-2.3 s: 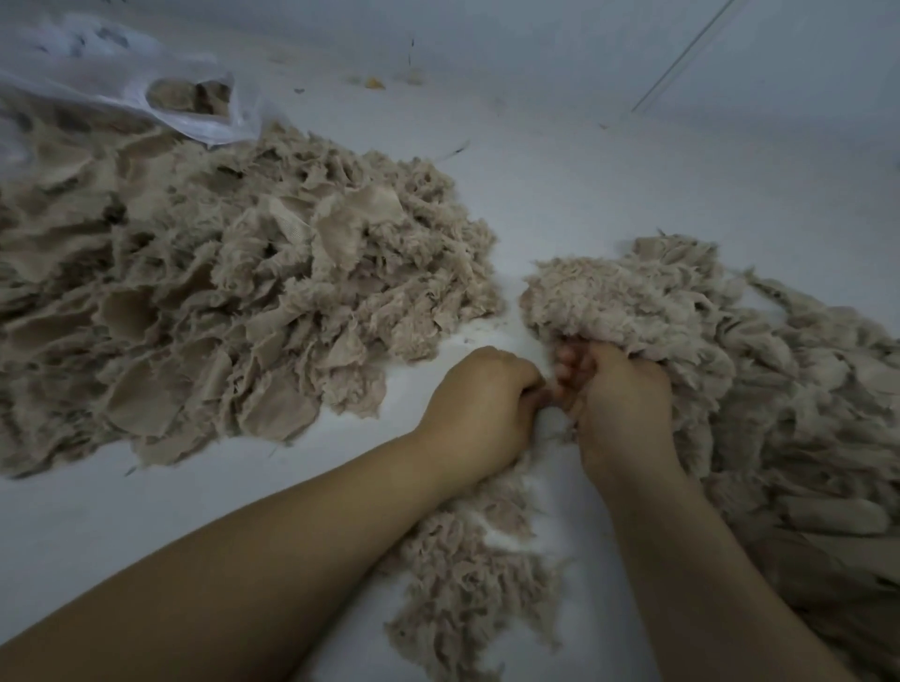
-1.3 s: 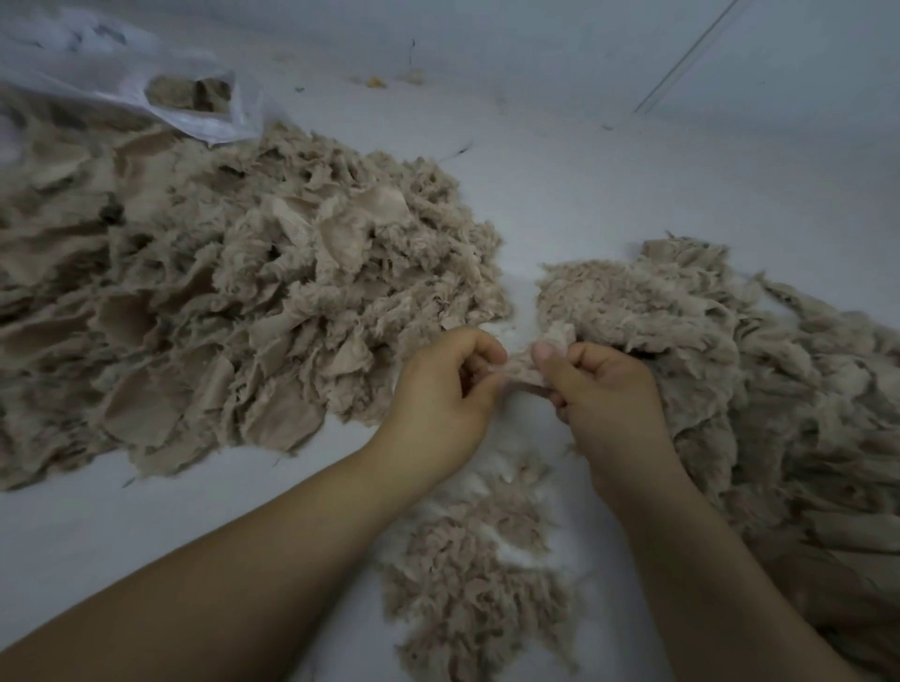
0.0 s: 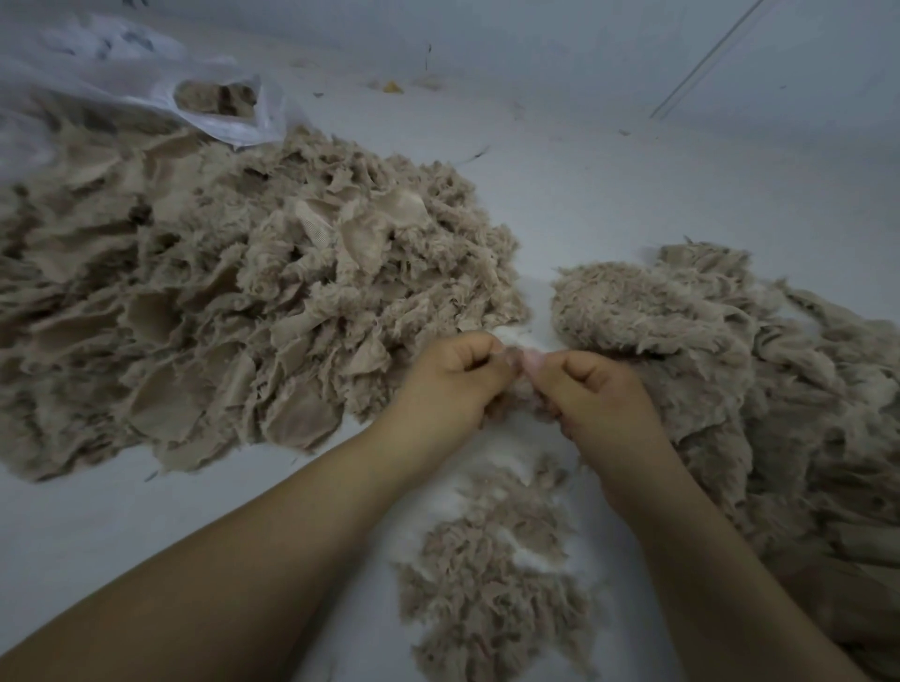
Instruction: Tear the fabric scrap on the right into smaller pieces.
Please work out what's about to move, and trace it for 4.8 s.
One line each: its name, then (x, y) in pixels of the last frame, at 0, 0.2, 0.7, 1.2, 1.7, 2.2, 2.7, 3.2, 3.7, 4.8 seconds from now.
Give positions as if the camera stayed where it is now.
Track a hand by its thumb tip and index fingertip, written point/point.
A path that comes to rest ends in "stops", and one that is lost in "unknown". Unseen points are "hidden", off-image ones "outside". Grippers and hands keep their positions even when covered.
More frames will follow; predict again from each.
small beige fabric piece: (517, 385) (512, 368) (522, 356) (535, 374) (507, 358) hidden hidden hidden hidden hidden
small beige fabric piece: hidden hidden hidden hidden hidden hidden (568, 365) (540, 377) (544, 370) (524, 369)
left hand: (511, 355)/(514, 384) (496, 324)/(495, 375) (549, 360)/(512, 397) (508, 492)/(501, 477) (487, 348)/(492, 348) (541, 370)/(552, 314) (567, 382)/(542, 385) (504, 384)/(482, 377) (544, 362)/(536, 393) (507, 335)/(485, 383)
right hand: (524, 353)/(527, 399) (526, 356)/(533, 403) (550, 341)/(570, 409) (556, 348)/(544, 391) (559, 347)/(548, 390) (634, 339)/(611, 367) (598, 339)/(575, 343) (601, 361)/(601, 379) (556, 359)/(548, 386) (580, 342)/(587, 327)

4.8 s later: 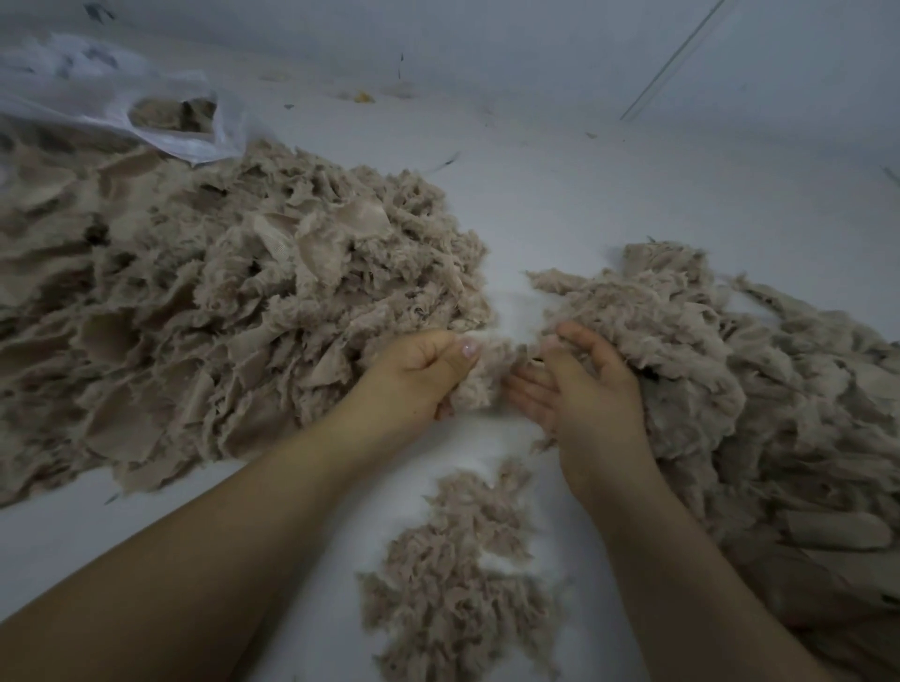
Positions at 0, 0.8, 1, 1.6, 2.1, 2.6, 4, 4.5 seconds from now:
small beige fabric piece: (485, 374) (493, 352) (470, 353) (502, 365) (494, 359) (502, 356) (400, 268) hidden
small beige fabric piece: hidden hidden hidden hidden (513, 421) (513, 421) (513, 421) (506, 378)
left hand: (468, 341)/(447, 389) (493, 365)/(501, 334) (455, 322)/(466, 338) (478, 336)/(456, 379) (468, 317)/(457, 379) (529, 368)/(480, 407) (384, 273)/(423, 310) (484, 382)/(483, 387)
right hand: (542, 344)/(549, 330) (506, 353)/(519, 391) (500, 357)/(502, 388) (507, 370)/(530, 343) (508, 348)/(489, 363) (514, 348)/(497, 364) (512, 361)/(507, 350) (482, 393)/(494, 359)

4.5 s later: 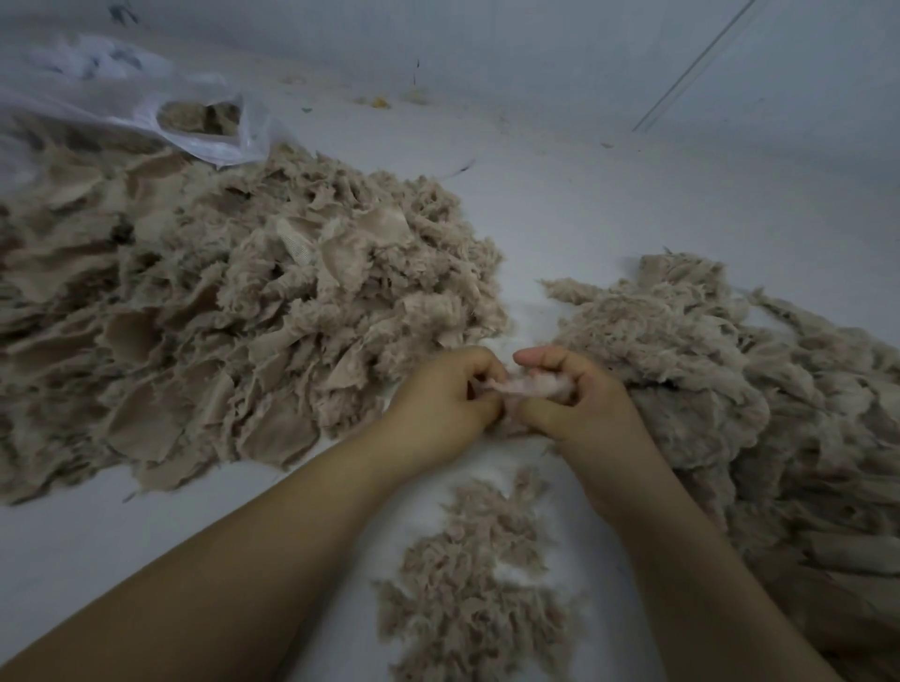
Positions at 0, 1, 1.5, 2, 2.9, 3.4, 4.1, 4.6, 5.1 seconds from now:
small beige fabric piece: (526, 388) (513, 387) (514, 380) (517, 367) hidden hidden hidden hidden hidden
small beige fabric piece: hidden hidden hidden hidden (559, 377) (549, 385) (528, 375) (518, 370) (528, 380)
left hand: (500, 391)/(500, 395) (507, 345)/(483, 397) (515, 381)/(483, 409) (498, 358)/(480, 376) (552, 375)/(536, 385) (525, 384)/(521, 388) (511, 356)/(510, 358) (491, 345)/(509, 342) (511, 363)/(501, 359)
right hand: (499, 401)/(511, 368) (535, 356)/(516, 395) (529, 357)/(528, 405) (535, 354)/(527, 396) (597, 351)/(580, 340) (565, 354)/(563, 356) (551, 352)/(521, 351) (534, 352)/(523, 343) (558, 353)/(535, 348)

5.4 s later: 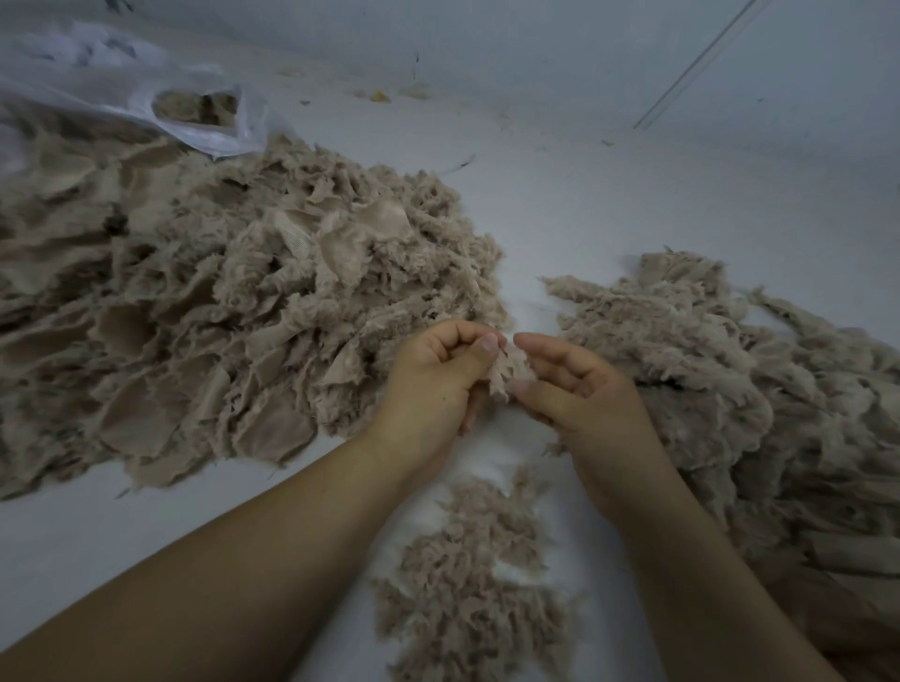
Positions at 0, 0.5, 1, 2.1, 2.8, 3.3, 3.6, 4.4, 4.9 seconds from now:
small beige fabric piece: (509, 368) (519, 378) (510, 393) (537, 381) (532, 373) hidden hidden hidden hidden
small heap of beige fabric shreds: (474, 588) (474, 588) (474, 588) (474, 588) (474, 588) (474, 588) (474, 588) (487, 644) (481, 615)
left hand: (487, 338)/(502, 349) (492, 365)/(491, 356) (490, 328)/(497, 372) (532, 414)/(495, 439) (537, 367)/(519, 348) (482, 342)/(501, 304) (505, 414)/(542, 410) (549, 534)/(593, 494) (547, 360)/(541, 369)
right hand: (508, 381)/(515, 339) (548, 349)/(523, 358) (529, 363)/(511, 383) (532, 351)/(548, 397) (554, 338)/(518, 379) (594, 335)/(557, 350) (598, 340)/(569, 338) (615, 343)/(573, 334) (596, 347)/(566, 338)

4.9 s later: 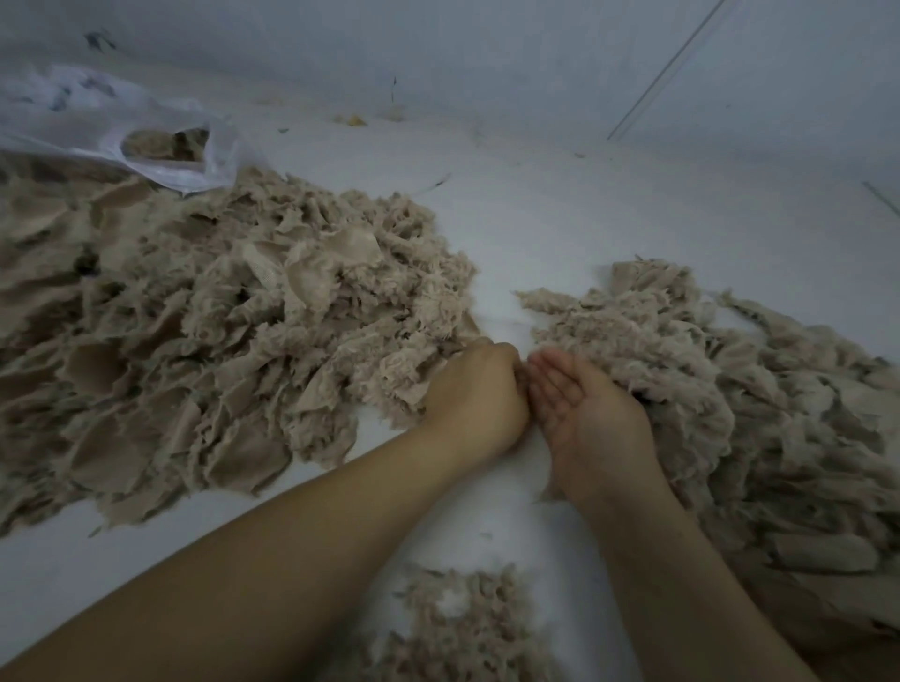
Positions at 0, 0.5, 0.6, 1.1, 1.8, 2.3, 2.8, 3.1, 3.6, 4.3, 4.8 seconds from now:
small beige fabric piece: (509, 395) (509, 401) (513, 384) (506, 385) (491, 388) (516, 377) (531, 369) (518, 376) (364, 314) stops
small beige fabric piece: hidden hidden hidden hidden hidden hidden hidden hidden hidden (543, 392) (533, 425)
left hand: (519, 373)/(514, 382) (492, 407)/(488, 413) (494, 392)/(489, 386) (499, 376)/(500, 387) (463, 353)/(474, 392) (475, 358)/(479, 405) (526, 458)/(513, 479) (527, 413)/(488, 452) (502, 390)/(508, 391) (531, 391)/(535, 404) (520, 406)/(526, 411)
right hand: (565, 359)/(537, 351) (547, 371)/(540, 350) (533, 388)/(523, 351) (515, 387)/(512, 372) (501, 382)/(512, 399) (521, 363)/(530, 403) (534, 360)/(548, 405) (510, 369)/(546, 403) (564, 367)/(564, 388) (568, 364)/(569, 345) (568, 363)/(575, 340)

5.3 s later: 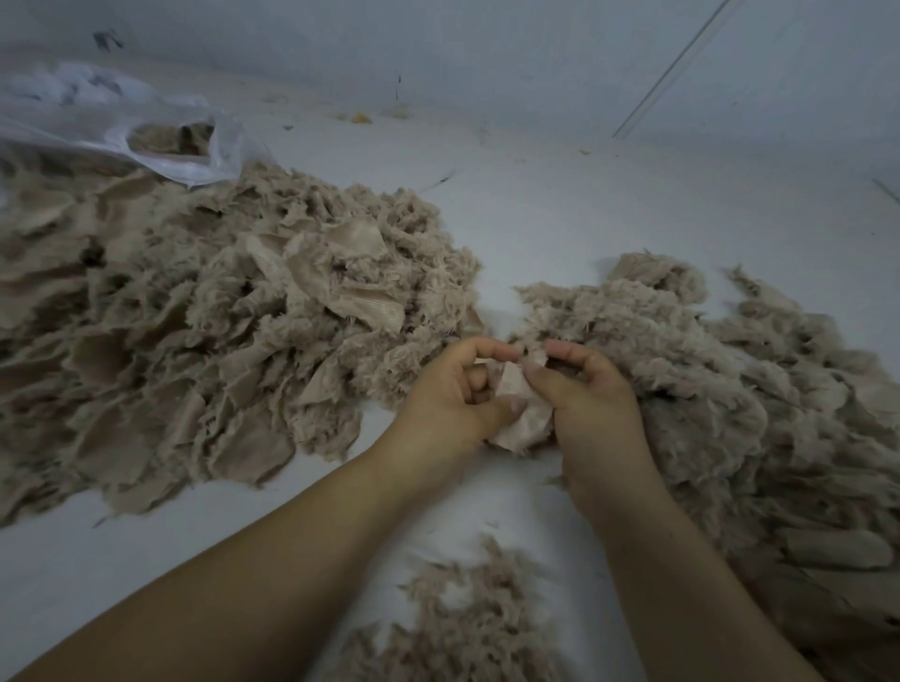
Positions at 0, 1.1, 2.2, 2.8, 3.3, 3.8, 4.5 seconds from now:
small beige fabric piece: (522, 405) (478, 383) (469, 380) (462, 372) hidden hidden hidden
small beige fabric piece: hidden (510, 359) (510, 359) (510, 359) (510, 359) (508, 352) (493, 390)
left hand: (518, 404)/(520, 361) (469, 372)/(474, 342) (464, 338)/(468, 376) (442, 327)/(458, 376) (397, 369)/(418, 347) (500, 416)/(500, 417) (493, 369)/(483, 382)
right hand: (528, 360)/(539, 349) (508, 368)/(502, 414) (475, 373)/(473, 418) (479, 388)/(481, 413) (531, 369)/(515, 361) (515, 358)/(489, 375) (514, 363)/(491, 394)

